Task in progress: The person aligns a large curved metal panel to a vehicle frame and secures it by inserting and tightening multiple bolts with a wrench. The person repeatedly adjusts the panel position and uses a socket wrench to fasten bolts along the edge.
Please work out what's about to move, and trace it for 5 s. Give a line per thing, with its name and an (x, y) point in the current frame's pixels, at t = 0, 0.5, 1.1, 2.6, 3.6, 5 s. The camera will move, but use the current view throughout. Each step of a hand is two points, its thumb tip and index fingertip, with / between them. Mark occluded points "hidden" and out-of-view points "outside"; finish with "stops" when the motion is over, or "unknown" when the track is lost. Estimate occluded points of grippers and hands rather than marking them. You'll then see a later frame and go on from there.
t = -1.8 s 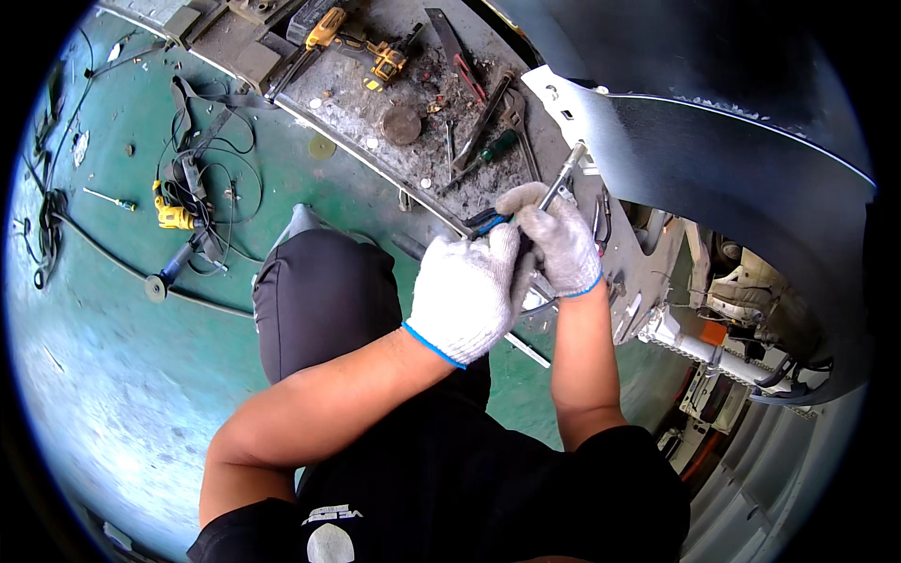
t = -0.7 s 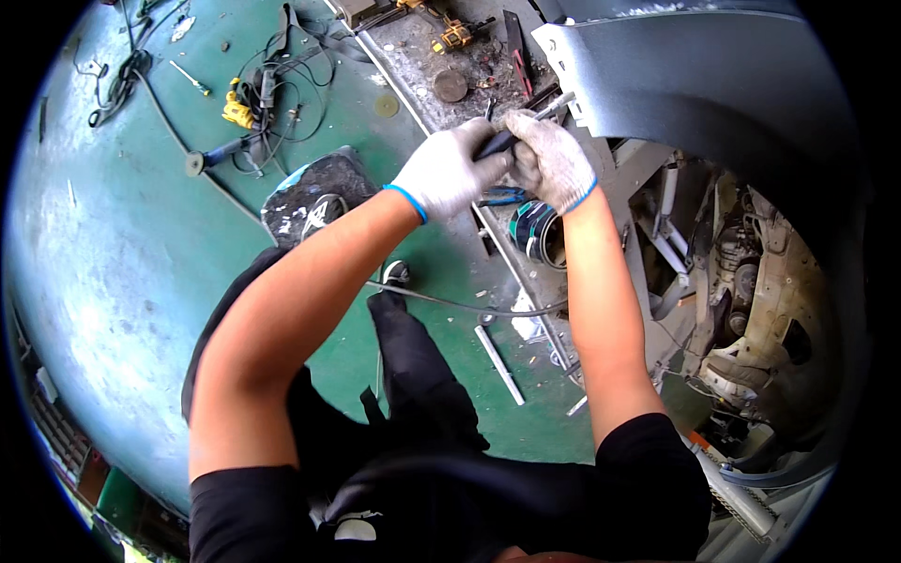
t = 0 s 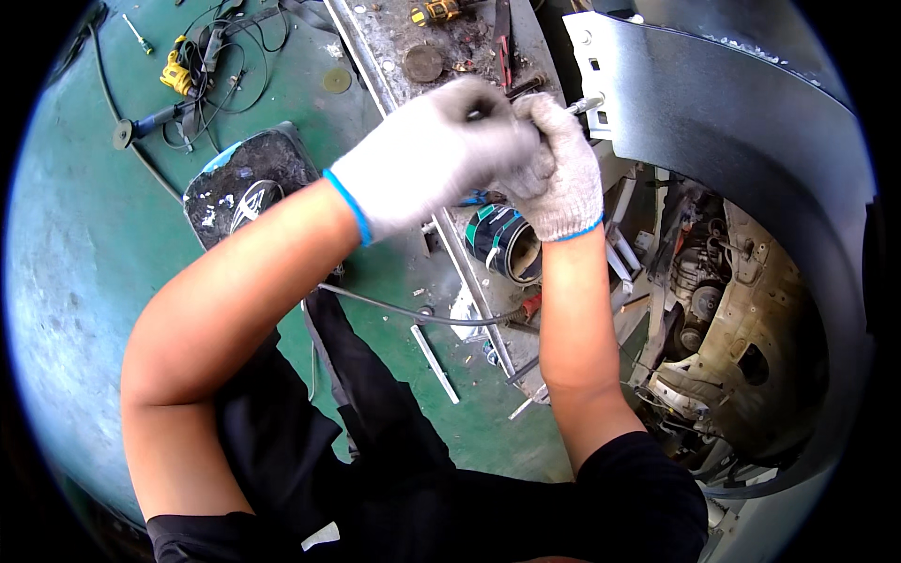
ratchet socket wrench with black-grip extension: (542, 124) (501, 135) (527, 118) (556, 8) (555, 10) (437, 85)
large curved dark gray fender panel: (753, 115) (753, 115) (753, 115) (743, 133) (759, 148) (710, 121)
left hand: (514, 129)/(521, 137) (512, 124)/(512, 140) (499, 145)/(509, 117) (588, 36)/(586, 22) (578, 33)/(573, 16) (459, 93)/(441, 87)
right hand: (521, 119)/(500, 117) (543, 106)/(522, 100) (524, 109)/(510, 101) (620, 143)/(661, 138) (597, 141)/(603, 121) (600, 145)/(608, 121)

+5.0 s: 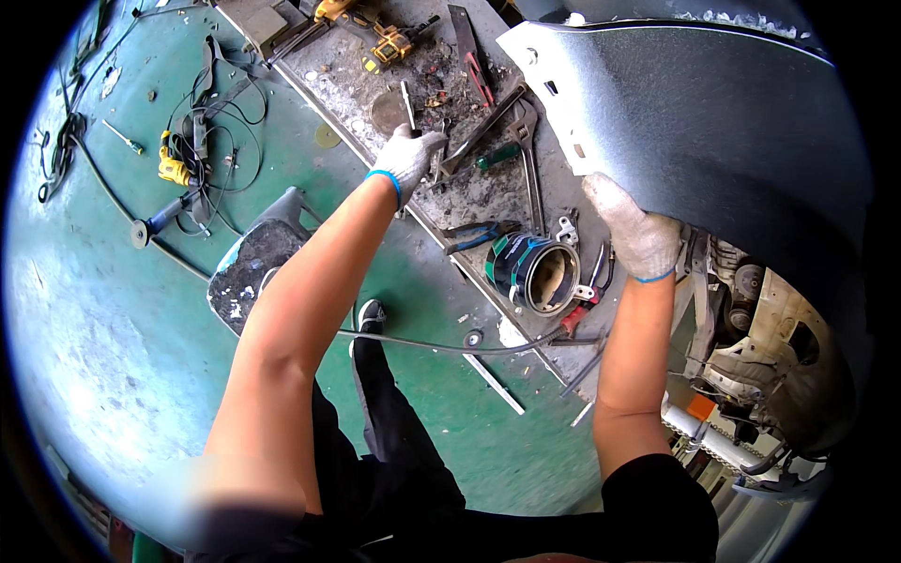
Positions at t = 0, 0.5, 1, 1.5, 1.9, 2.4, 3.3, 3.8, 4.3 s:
ratchet socket wrench with black-grip extension: (414, 134) (432, 157) stops
large curved dark gray fender panel: (711, 127) (731, 125) (782, 154) (796, 166) (837, 215) (831, 218) hidden hidden hidden
left hand: (439, 135)/(422, 130) (509, 50)/(527, 32) (529, 49)/(547, 32) (530, 59)/(541, 32) (544, 66)/(546, 36) (576, 105)/(544, 39) (470, 29)/outside (435, 23)/(459, 4) (515, 46)/(518, 14)
right hand: (587, 180)/(593, 144) (579, 193)/(586, 164) (581, 187)/(579, 173) (573, 194)/(575, 180) (550, 193)/(569, 170) (550, 168)/(558, 166) (530, 47)/(537, 19) (527, 134)/(515, 124) (408, 191)/(401, 179)

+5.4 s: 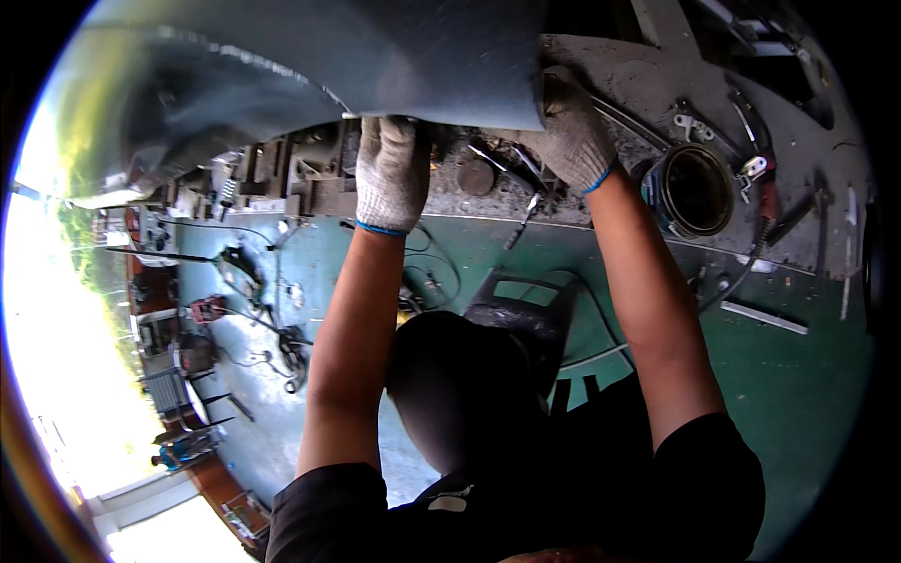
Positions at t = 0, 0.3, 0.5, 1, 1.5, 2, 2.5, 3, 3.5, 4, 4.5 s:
ratchet socket wrench with black-grip extension: (518, 180) (518, 180) (518, 180) (527, 170) (505, 183) (390, 244) (418, 249) (405, 248) (402, 246) (421, 254) (396, 231)
large curved dark gray fender panel: (415, 42) (504, 92) (485, 74) (486, 38) (459, 8) (477, 3) (485, 4) (475, 40) (470, 49) outside outside
left hand: (378, 115)/(414, 92) (364, 124)/(403, 82) (432, 154)/(434, 145) (552, 201)/(544, 180) (516, 205)/(504, 191) (366, 267)/(383, 242) (385, 257)/(426, 221) (416, 254)/(392, 217) (411, 252)/(394, 220) (395, 238)/(428, 219) (393, 255)/(370, 214)
right hand: (487, 129)/(487, 101) (513, 123)/(505, 89) (508, 124)/(503, 100) (526, 126)/(520, 104) (519, 129)/(521, 112) (532, 130)/(531, 117) (527, 127)/(525, 106) (517, 121)/(524, 114) (516, 124)/(516, 112) (520, 124)/(519, 112) (524, 127)/(526, 114)

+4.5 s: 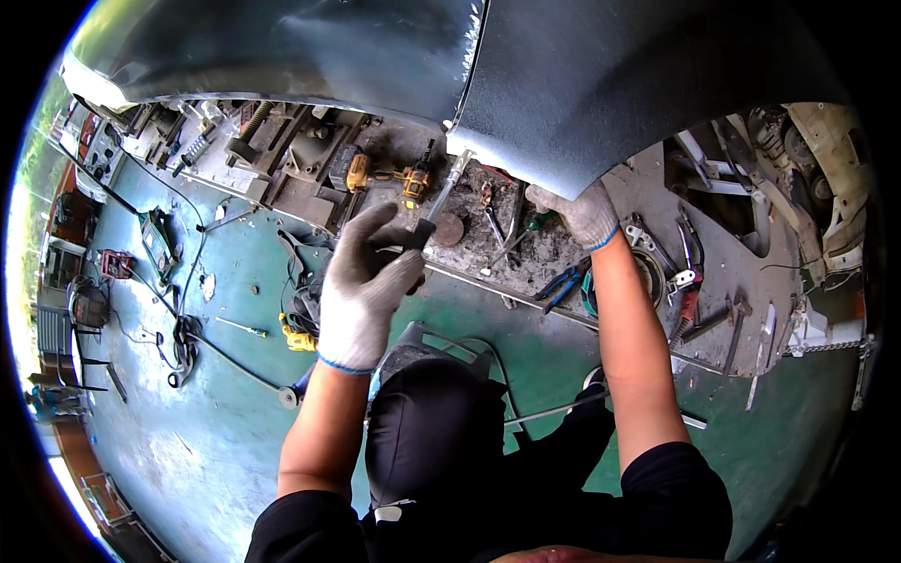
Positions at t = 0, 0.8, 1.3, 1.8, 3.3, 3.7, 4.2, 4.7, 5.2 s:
ratchet socket wrench with black-grip extension: (420, 236) (415, 257) (408, 259) (413, 255) (419, 261) (459, 243) (477, 247) (480, 274) (472, 273)
large curved dark gray fender panel: (633, 59) (635, 76) (562, 90) stops
left hand: (411, 256)/(394, 214) (430, 269)/(416, 233) (412, 276)/(417, 250) (408, 269)/(422, 258) (410, 247)/(449, 238) (462, 253)/(466, 219) (471, 242)/(481, 213) (458, 226)/(479, 204) (453, 213)/(477, 197)
right hand: (532, 195)/(534, 186) (538, 191)/(532, 186) (412, 220)/(410, 222) (423, 209)/(422, 216) (442, 362)/(449, 350) (402, 329)/(395, 323) (419, 333)/(413, 313) (435, 350)/(432, 329) (441, 342)/(444, 328)

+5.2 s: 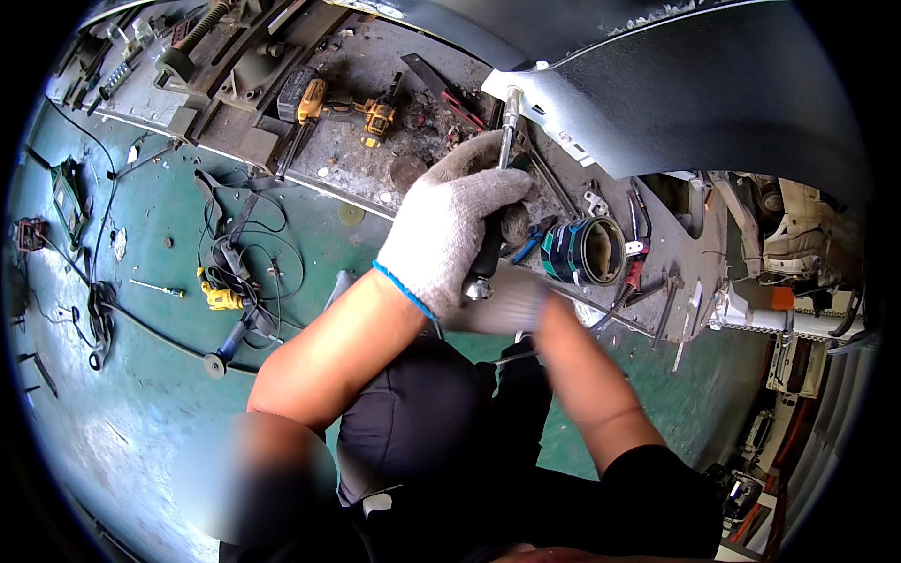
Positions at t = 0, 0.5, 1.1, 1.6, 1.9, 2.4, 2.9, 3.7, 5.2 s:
ratchet socket wrench with black-grip extension: (490, 236) (482, 231) (492, 237) (453, 204) (467, 208) (439, 216) (455, 218) (439, 218) (489, 187)
left hand: (502, 170)/(515, 153) (494, 156)/(510, 145) (518, 163)/(522, 146) (473, 218)/(488, 180) (486, 234)/(486, 175) (448, 182)/(494, 170) (479, 197)/(499, 167) (445, 206)/(476, 161) (492, 216)/(484, 148)
right hand: (437, 311)/(431, 293) (459, 325)/(456, 301) (439, 312)/(429, 289) (537, 357)/(527, 301) (423, 295)/(421, 280) (501, 368)/(490, 331) (471, 344)/(470, 320) (510, 356)/(498, 320) (349, 290)/(335, 279)

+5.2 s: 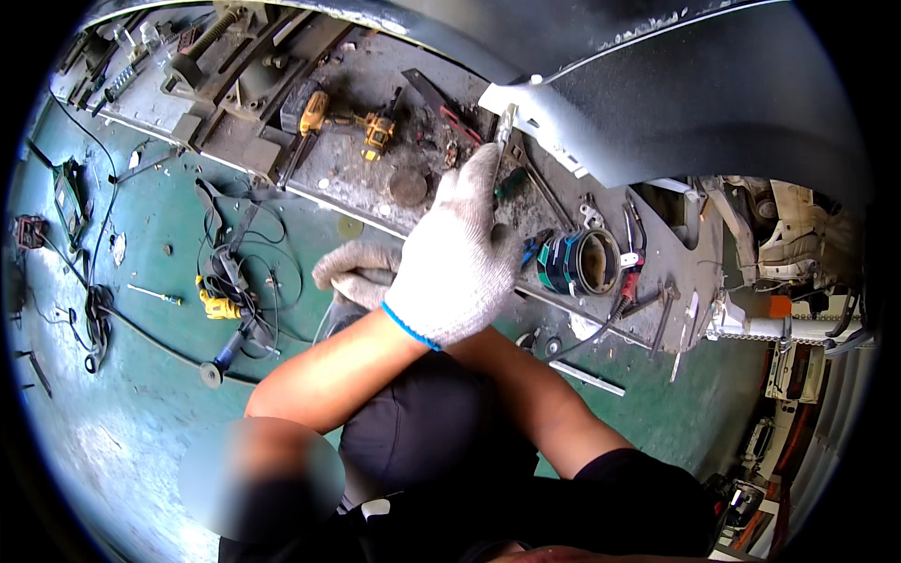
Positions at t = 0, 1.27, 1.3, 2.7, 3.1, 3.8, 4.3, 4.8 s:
ratchet socket wrench with black-grip extension: (496, 197) (480, 229) (492, 210) (493, 247) (490, 241) (487, 238) (435, 222) (469, 219)
large curved dark gray fender panel: (711, 99) (711, 99) (711, 99) (711, 99) (717, 109) (720, 119) (698, 99) (677, 74)
left hand: (498, 225)/(492, 160) (466, 219)/(488, 182) (487, 230)/(489, 178) (515, 198)/(514, 160) (546, 146)/(492, 82) (524, 139)/(491, 83) (510, 137)/(502, 94) (484, 64)/(496, 68)
right hand: (354, 296)/(341, 284) (484, 337)/(490, 304) (459, 319)/(468, 284) (424, 305)/(417, 281) (461, 327)/(449, 315) (511, 318)/(511, 291) (408, 287)/(416, 281) (442, 281)/(434, 291)

